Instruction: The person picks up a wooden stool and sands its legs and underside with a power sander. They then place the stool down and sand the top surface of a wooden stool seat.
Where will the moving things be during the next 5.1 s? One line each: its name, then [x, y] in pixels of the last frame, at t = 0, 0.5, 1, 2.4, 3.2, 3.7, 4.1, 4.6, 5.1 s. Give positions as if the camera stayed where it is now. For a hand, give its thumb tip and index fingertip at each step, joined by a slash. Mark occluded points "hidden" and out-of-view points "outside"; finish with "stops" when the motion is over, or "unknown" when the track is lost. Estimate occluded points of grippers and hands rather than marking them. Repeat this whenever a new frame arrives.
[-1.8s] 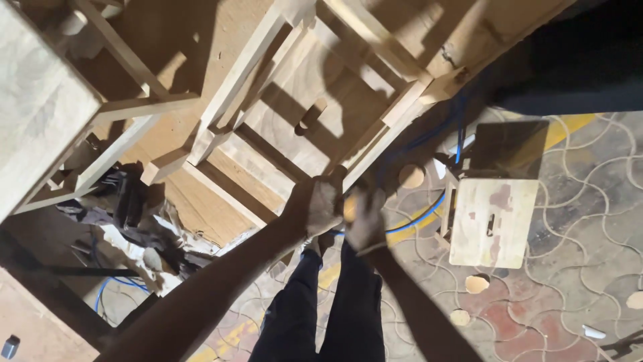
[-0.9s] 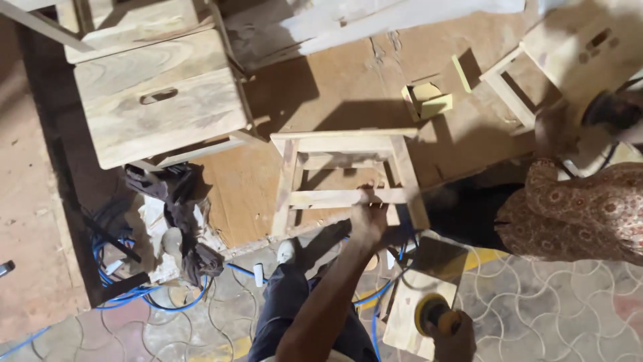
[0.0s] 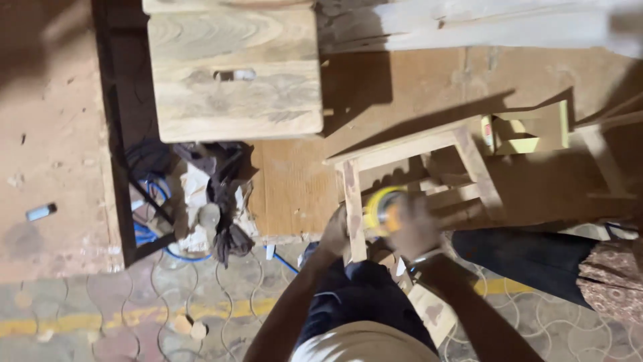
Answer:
small wooden stool: [414, 183] [421, 164] [422, 171] [399, 181] [395, 175] [393, 173] [389, 175] [398, 172] [404, 167]
yellow and orange power sander with blue hose: [388, 212] [349, 188] [357, 214] [439, 162] [449, 157] [457, 150] [492, 207] [483, 172] [428, 179]
left hand: [362, 232]/[356, 206] [360, 218]/[361, 198] [363, 225]/[363, 203] [348, 203]/[334, 201] [341, 193]/[336, 192] [343, 191]/[338, 192] [343, 190]/[329, 190] [347, 186]/[333, 188] [341, 181]/[343, 182]
right hand: [384, 228]/[401, 193] [354, 202]/[350, 169] [358, 241]/[355, 196] [427, 174]/[448, 145] [441, 171]/[459, 138] [449, 165]/[466, 129] [476, 214]/[501, 192] [471, 185]/[501, 160] [422, 194]/[443, 163]

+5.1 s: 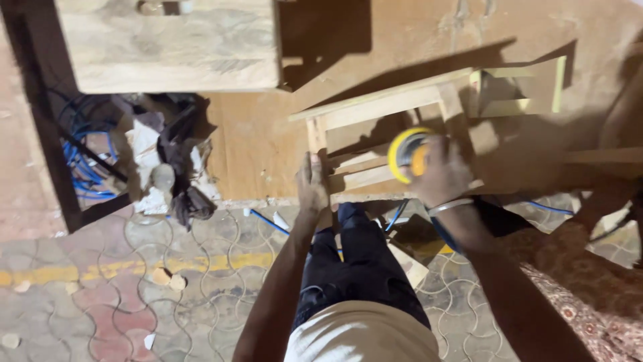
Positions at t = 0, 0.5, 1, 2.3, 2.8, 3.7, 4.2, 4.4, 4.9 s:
small wooden stool: [387, 141] [393, 140] [392, 136] [404, 137] [409, 135] [401, 139] [381, 145] stops
yellow and orange power sander with blue hose: [413, 156] [423, 170] [374, 167] [349, 135] [333, 179] [309, 110] [451, 77] [353, 97] [435, 86]
left hand: [315, 158]/[319, 155] [318, 151]/[319, 153] [307, 151]/[315, 155] [280, 166]/[322, 156] [280, 192]/[312, 184] [351, 183]/[324, 163] [331, 184]/[303, 165] stops
right hand: [405, 172]/[430, 139] [416, 183]/[430, 148] [372, 192]/[387, 158] [350, 150]/[361, 110] [332, 199]/[336, 160] [315, 133]/[305, 99] [432, 82]/[466, 47] [354, 119]/[363, 87] [426, 94]/[448, 54]

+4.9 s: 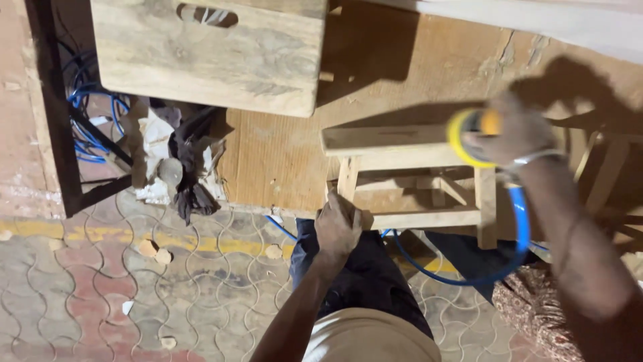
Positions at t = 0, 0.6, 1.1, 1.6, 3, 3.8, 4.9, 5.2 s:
small wooden stool: [414, 181] [417, 185] [414, 183] [409, 190] [426, 195] [445, 215] [443, 214] [456, 215]
yellow and orange power sander with blue hose: [476, 135] [389, 150] [553, 152] [495, 179] [414, 196] [406, 207] [537, 259] [448, 214]
left hand: [359, 210]/[333, 191] [356, 215]/[335, 190] [360, 208]/[338, 190] [353, 209]/[336, 201] [357, 201]/[342, 174] [369, 223]/[351, 185] [372, 198]/[383, 209] [383, 207]/[397, 212]
right hand: [466, 142]/[494, 106] [388, 177]/[389, 136] [552, 152]/[558, 136] [490, 199]/[514, 166] [403, 205]/[415, 190] [386, 218]/[400, 200] [529, 278]/[581, 237] [444, 228]/[463, 187]

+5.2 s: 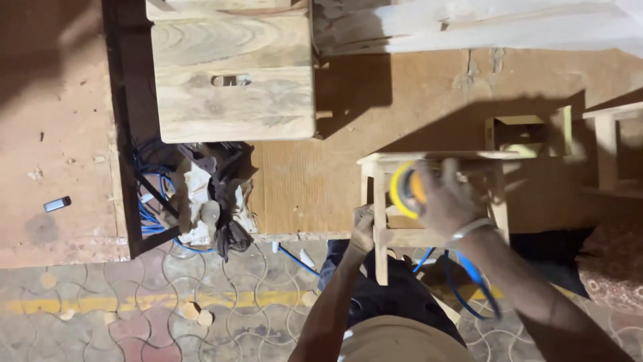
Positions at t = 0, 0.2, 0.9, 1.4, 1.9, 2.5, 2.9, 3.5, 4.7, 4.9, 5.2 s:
small wooden stool: [437, 201] [435, 201] [430, 191] [430, 197] [435, 206] [427, 200] [429, 201] [415, 196] [429, 202] stops
yellow and orange power sander with blue hose: [412, 189] [378, 185] [375, 228] [381, 216] [426, 231] [421, 220] [475, 231] [462, 217] [510, 209] [492, 246] [514, 227]
left hand: [372, 208]/[387, 210] [377, 214]/[384, 209] [398, 229]/[392, 201] [384, 224]/[384, 194] [385, 224]/[383, 213] [376, 212]/[375, 213] [370, 203]/[379, 207] [369, 209]/[370, 209] [391, 183]/[375, 170] [389, 180]/[377, 170] [386, 177]/[376, 172]
right hand: [412, 202]/[418, 164] [383, 204]/[379, 161] [392, 262]/[375, 208] [385, 239]/[379, 196] [430, 256]/[425, 219] [432, 249]/[416, 206] [470, 245]/[473, 215] [458, 228]/[471, 203] [499, 223]/[520, 193] [485, 268]/[498, 234] [508, 238]/[521, 212]

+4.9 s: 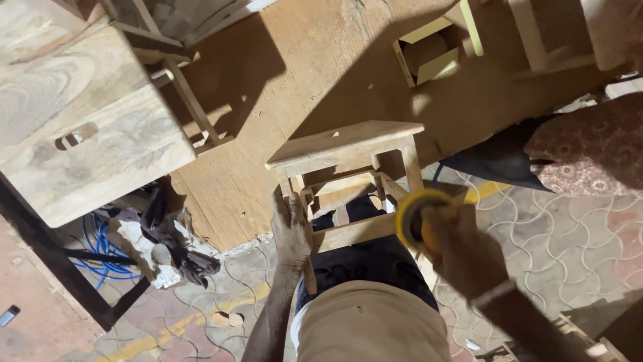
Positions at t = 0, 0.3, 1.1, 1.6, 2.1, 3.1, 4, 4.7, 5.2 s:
small wooden stool: [350, 193] [348, 192] [351, 199] [360, 205] [357, 198] [353, 202] [351, 206] [364, 206] [374, 186]
yellow and orange power sander with blue hose: [426, 222] [447, 186] [368, 203] [313, 215] [282, 186] [289, 168] [300, 173] [443, 137] [524, 239]
left hand: [294, 194]/[284, 181] [288, 194]/[283, 184] [287, 210]/[302, 193] [284, 230]/[300, 200] [319, 239]/[303, 213] [309, 237]/[303, 211] [305, 239]/[300, 212] [323, 234]/[275, 218] [321, 186]/[328, 183]
right hand: [426, 248]/[426, 209] [443, 202]/[451, 165] [382, 228]/[376, 183] [320, 234]/[302, 189] [288, 203]/[268, 196] [305, 186]/[282, 150] [300, 189]/[276, 144] [440, 147]/[456, 115] [506, 249]/[552, 232]

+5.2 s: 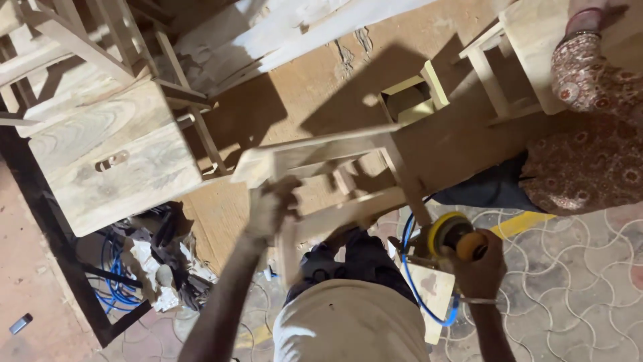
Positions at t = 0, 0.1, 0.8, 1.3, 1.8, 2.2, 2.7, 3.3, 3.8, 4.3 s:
small wooden stool: [332, 191] [320, 181] [332, 173] [322, 161] [330, 164] [337, 161] [315, 175] stops
yellow and orange power sander with blue hose: [457, 239] [443, 227] [261, 222] [265, 205] [255, 236] [264, 205] [372, 169] [341, 185] [393, 153] [405, 208]
left hand: [285, 186]/[295, 188] [272, 186]/[276, 199] [277, 221]/[281, 206] [276, 217]/[280, 202] [273, 215]/[282, 206] [278, 218]/[278, 204] [262, 204]/[277, 208] [274, 205]/[276, 201] stops
right hand: [443, 249]/[479, 232] [432, 239]/[467, 217] [271, 234]/[249, 217] [269, 224]/[262, 197] [257, 249]/[243, 233] [266, 224]/[253, 201] [364, 182]/[382, 168] [340, 194]/[351, 173] [377, 167]/[402, 142] [394, 222]/[414, 194]

